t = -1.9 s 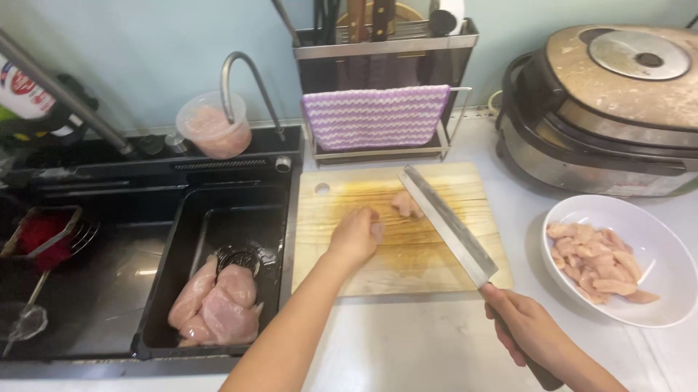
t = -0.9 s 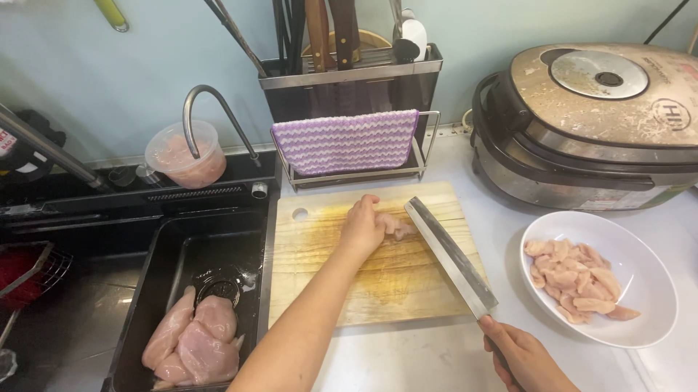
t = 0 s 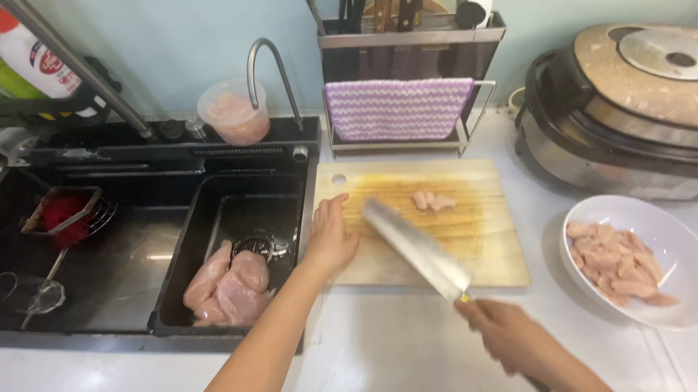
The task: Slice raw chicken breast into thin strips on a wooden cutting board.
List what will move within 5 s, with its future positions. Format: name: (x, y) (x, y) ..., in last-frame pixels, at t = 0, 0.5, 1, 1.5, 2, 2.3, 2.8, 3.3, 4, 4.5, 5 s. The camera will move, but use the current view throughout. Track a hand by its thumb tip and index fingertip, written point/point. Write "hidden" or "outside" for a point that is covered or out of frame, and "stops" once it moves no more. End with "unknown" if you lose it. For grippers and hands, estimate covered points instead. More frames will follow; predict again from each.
cleaver knife: (442, 274) (456, 260) (483, 238) (523, 245) (489, 240) (460, 273) (477, 250) (504, 231) (516, 242) (498, 242) (483, 244)
small chicken piece: (399, 208) (385, 219) (401, 210) hidden hidden hidden hidden hidden hidden hidden hidden
small chicken piece: (420, 200) (420, 200) (420, 200) (408, 206) (397, 211) (400, 211) (404, 212) (419, 208) hidden hidden hidden
small chicken piece: hidden hidden hidden hidden (433, 197) (433, 197) (433, 197) (433, 197) (431, 198) (430, 199) (398, 221)
left hand: (349, 235)/(344, 196) (369, 231)/(360, 194) (397, 212)/(392, 195) (447, 197)/(452, 164) (384, 222)/(390, 195) (366, 225)/(367, 195) (376, 229)/(376, 203) (409, 224)/(410, 203) (459, 197)/(446, 165) (414, 207)/(433, 172) (402, 227)/(393, 189)
right hand: (460, 304)/(463, 329) (468, 299)/(483, 325) (496, 263)/(491, 300) (536, 275)/(526, 312) (504, 278)/(503, 311) (469, 311)/(488, 336) (494, 291)/(496, 325) (520, 260)/(514, 303) (532, 269)/(524, 308) (514, 272)/(511, 309) (498, 277)/(501, 314)

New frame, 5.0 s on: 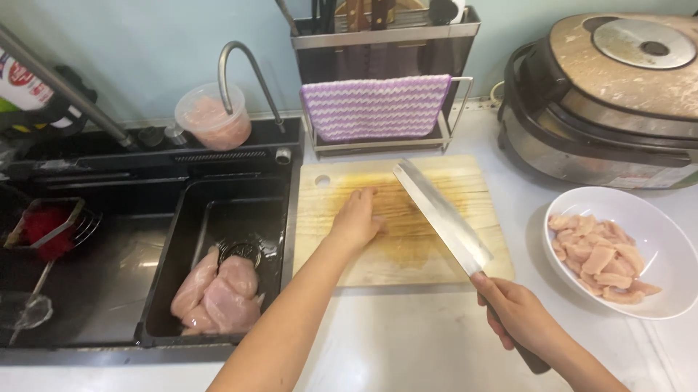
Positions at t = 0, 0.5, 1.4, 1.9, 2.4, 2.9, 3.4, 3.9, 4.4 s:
cleaver knife: (462, 243) (445, 259) (487, 240) (510, 243) (477, 231) (458, 247) (466, 263) (490, 239) (506, 241)
small chicken piece: (378, 223) (375, 222) (420, 202) hidden hidden hidden hidden hidden hidden
small chicken piece: hidden hidden hidden (428, 198) (386, 212) (386, 211) (391, 212) hidden hidden
left hand: (383, 229)/(373, 190) (343, 239)/(337, 203) (404, 216)/(404, 192) (422, 202)/(420, 173) (370, 217)/(373, 197) (353, 229)/(350, 206) (377, 219)/(378, 197) (498, 208)/(502, 178) (419, 197)/(424, 178)
right hand: (478, 276)/(483, 312) (467, 300)/(474, 337) (499, 267)/(496, 306) (524, 269)/(519, 310) (495, 269)/(496, 305) (471, 295)/(471, 319) (488, 291)/(494, 332) (503, 262)/(501, 303) (524, 271)/(518, 312)

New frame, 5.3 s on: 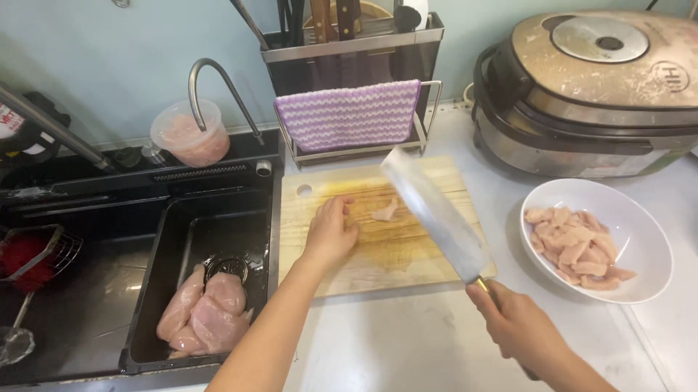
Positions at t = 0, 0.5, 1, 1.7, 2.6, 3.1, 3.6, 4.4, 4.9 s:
cleaver knife: (457, 243) (457, 262) (475, 237) (351, 237) (311, 235) (403, 223) (444, 237) (413, 237) (398, 219)
raw chicken breast: (181, 303) (181, 303) (181, 303) (191, 291) (193, 232) (307, 216) (348, 229) (381, 223) (378, 219)
left hand: (353, 227)/(351, 203) (368, 218)/(365, 194) (476, 209)/(479, 177) (243, 246)/(235, 235) (200, 232)/(220, 224) (330, 201)/(337, 205) (352, 230)/(348, 228) (369, 188)/(367, 187) (376, 191)/(373, 184)
right hand: (473, 289)/(474, 303) (474, 293)/(485, 328) (486, 260)/(488, 296) (372, 261)/(386, 295) (320, 273)/(331, 282) (411, 266)/(418, 276) (453, 277)/(463, 282) (432, 272)/(425, 281) (407, 242)/(407, 262)

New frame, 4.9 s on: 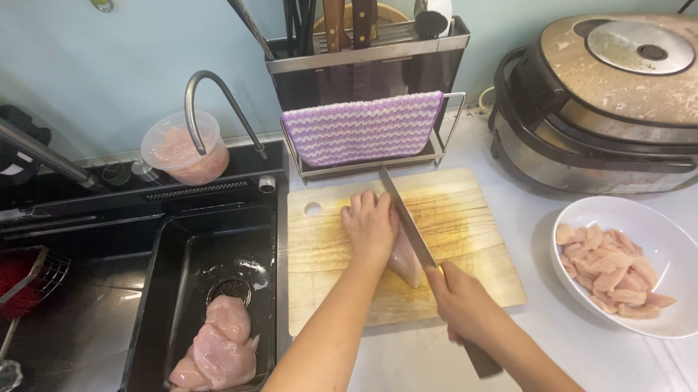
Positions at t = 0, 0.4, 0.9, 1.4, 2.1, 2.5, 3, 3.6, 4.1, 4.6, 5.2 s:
cleaver knife: (420, 245) (426, 261) (431, 278) (435, 275) (454, 264) (464, 268) (464, 252) (421, 258) (424, 255) stops
raw chicken breast: (401, 250) (398, 247) (397, 246) (406, 252) (397, 258) (390, 256) (401, 248) (401, 254) (400, 250) (403, 255) (417, 255)
thin chicken strip: hidden hidden hidden hidden (443, 230) (457, 222) stops
left hand: (390, 209)/(387, 202) (390, 208)/(387, 200) (388, 209)/(386, 197) (391, 220)/(387, 218) (369, 223)/(359, 214) (384, 229)/(355, 220) (399, 215)/(376, 196) (385, 211)/(376, 206) (387, 211)/(380, 203) (390, 218)/(381, 213) (412, 245)/(394, 228)
right hand: (432, 272)/(432, 293) (442, 294)/(442, 313) (447, 308)/(446, 332) (456, 312)/(458, 334) (479, 302)/(469, 317) (484, 302)/(478, 320) (488, 292)/(482, 313) (434, 287)/(438, 307) (440, 283)/(448, 308) (436, 281)/(444, 303) (440, 275)/(448, 296)

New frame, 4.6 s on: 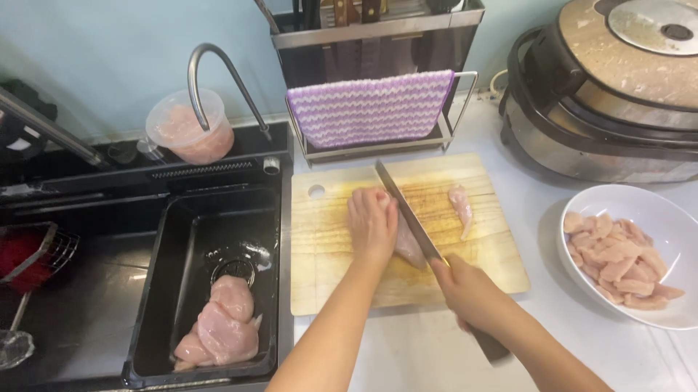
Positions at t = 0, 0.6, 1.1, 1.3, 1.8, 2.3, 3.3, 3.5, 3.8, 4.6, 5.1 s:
cleaver knife: (423, 237) (425, 234) (491, 237) (476, 234) (429, 252) (431, 256) (439, 272) (412, 222) (451, 262) (430, 240) (456, 272)
raw chicken breast: (404, 235) (408, 233) (417, 221) (406, 232) (403, 238) (405, 240) (400, 234) (403, 225) (401, 232) (401, 235) (376, 189)
left hand: (392, 202)/(384, 196) (413, 228)/(396, 210) (426, 198)/(407, 178) (389, 202)/(369, 182) (382, 195)/(378, 190) (386, 195)/(377, 185) (383, 198)/(379, 193) (389, 203)/(385, 196) (385, 201)/(377, 195) (393, 217)/(381, 198) (367, 172)/(350, 157)
right hand: (437, 265)/(443, 288) (440, 259)/(448, 281) (516, 268)/(501, 290) (503, 271)/(487, 290) (448, 285)/(450, 306) (449, 291)/(453, 312) (463, 310)/(470, 328) (424, 247)/(429, 269) (483, 294)/(476, 316) (453, 267)/(455, 291) (488, 306)/(484, 325)

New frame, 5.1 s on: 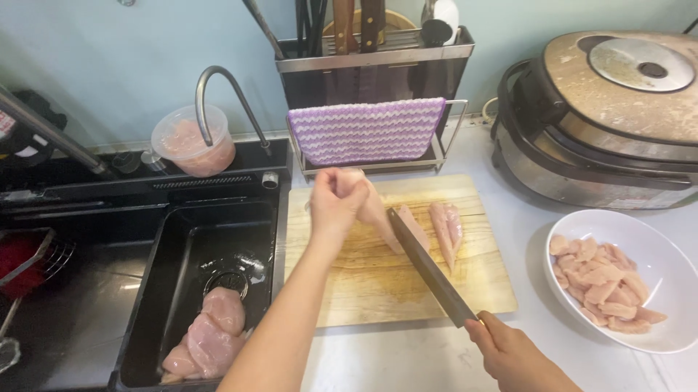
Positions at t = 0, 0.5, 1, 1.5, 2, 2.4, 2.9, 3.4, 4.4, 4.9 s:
cleaver knife: (445, 290) (478, 253) (414, 273) (398, 243) (397, 246) (400, 257) (399, 258) (403, 264) (472, 259) (418, 270)
raw chicken breast: (370, 207) (390, 248) (393, 264) (392, 266) (391, 264) (390, 261) (389, 255) (387, 250) (379, 252) (377, 254)
left hand: (362, 191)/(347, 176) (389, 219)/(376, 208) (373, 214)/(365, 217) (375, 218)/(368, 214) (377, 217)/(369, 218) (375, 219)/(371, 212) (375, 218)/(368, 214) (371, 219)/(366, 214) (364, 228)/(359, 216) (366, 231)/(362, 227)
right hand: (475, 324)/(472, 342) (498, 287)/(489, 309) (431, 303)/(429, 326) (408, 266)/(415, 287) (409, 264)/(413, 283) (412, 280)/(413, 302) (410, 285)/(415, 306) (417, 296)/(419, 316) (494, 298)/(478, 317) (444, 290)/(441, 316)

